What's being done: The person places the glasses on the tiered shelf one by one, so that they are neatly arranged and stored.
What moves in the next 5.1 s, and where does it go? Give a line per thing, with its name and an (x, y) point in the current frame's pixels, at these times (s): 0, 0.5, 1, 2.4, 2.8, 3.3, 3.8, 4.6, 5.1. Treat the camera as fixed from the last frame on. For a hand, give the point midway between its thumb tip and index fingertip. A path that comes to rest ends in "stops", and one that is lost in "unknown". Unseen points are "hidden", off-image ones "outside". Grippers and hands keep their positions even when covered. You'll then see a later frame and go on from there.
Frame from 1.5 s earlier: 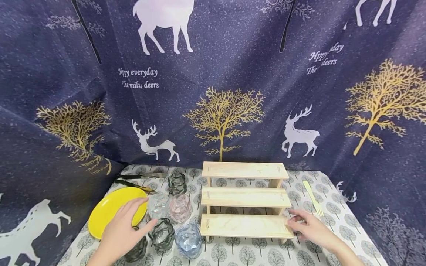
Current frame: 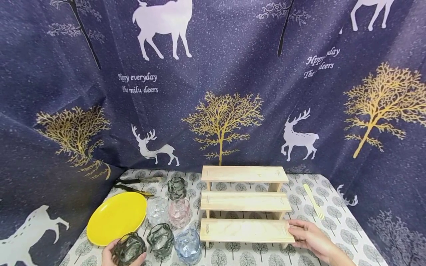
dark gray glass: (129, 250) (126, 248) (138, 222) (259, 166) (270, 165) stops
left hand: (130, 250) (126, 245) (138, 215) (261, 163) (272, 162) (270, 160) (259, 157) (205, 183) (176, 211)

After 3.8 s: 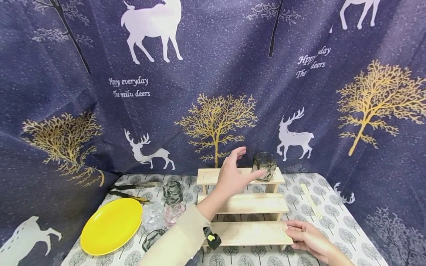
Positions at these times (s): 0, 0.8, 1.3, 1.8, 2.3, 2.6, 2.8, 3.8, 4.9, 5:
dark gray glass: (154, 242) (154, 242) (154, 242) (154, 242) (155, 245) (154, 246) (155, 245) (154, 234) (201, 189) (206, 184)
left hand: (254, 158) (200, 186) (171, 216) (162, 231) (161, 241) (158, 244) (157, 244) (156, 232) (202, 188) (207, 183)

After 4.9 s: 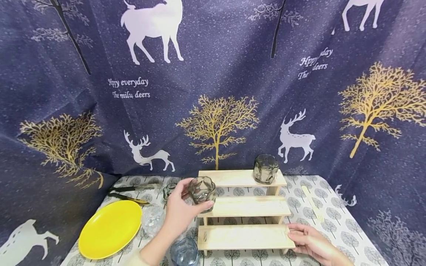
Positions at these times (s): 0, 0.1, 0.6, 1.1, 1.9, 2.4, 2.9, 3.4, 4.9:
dark gray glass: (202, 192) (207, 187) (225, 169) stops
left hand: (203, 191) (208, 185) (225, 167) (225, 165) (216, 167) (199, 200) (189, 247) (185, 253) (181, 251)

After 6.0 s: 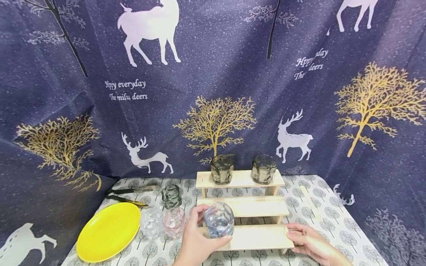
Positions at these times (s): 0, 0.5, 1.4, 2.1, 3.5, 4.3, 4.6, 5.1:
blue glass: (219, 221) (247, 207) (265, 200) stops
left hand: (220, 223) (247, 209) (266, 201) (251, 204) (183, 214) (180, 222) (180, 224) (179, 220)

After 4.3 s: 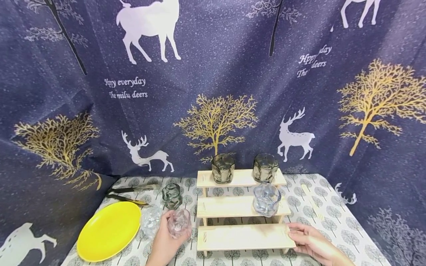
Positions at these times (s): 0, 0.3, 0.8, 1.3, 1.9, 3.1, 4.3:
pink glass: (178, 222) (178, 223) (177, 222) (180, 212) (208, 201) (223, 198) (223, 200)
left hand: (180, 222) (180, 223) (179, 220) (182, 209) (211, 200) (224, 195) (153, 199)

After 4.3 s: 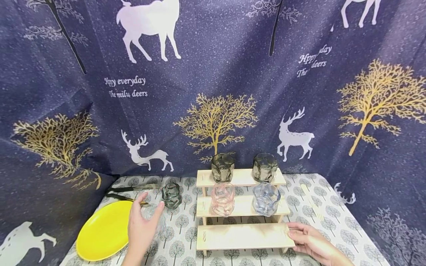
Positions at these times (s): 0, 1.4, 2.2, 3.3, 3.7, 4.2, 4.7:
clear glass: hidden (157, 218) (158, 221) (182, 228) (210, 237) (246, 237) (267, 237)
left hand: (153, 199) (160, 214) (158, 221) (187, 228) (214, 237) (250, 238) (270, 236)

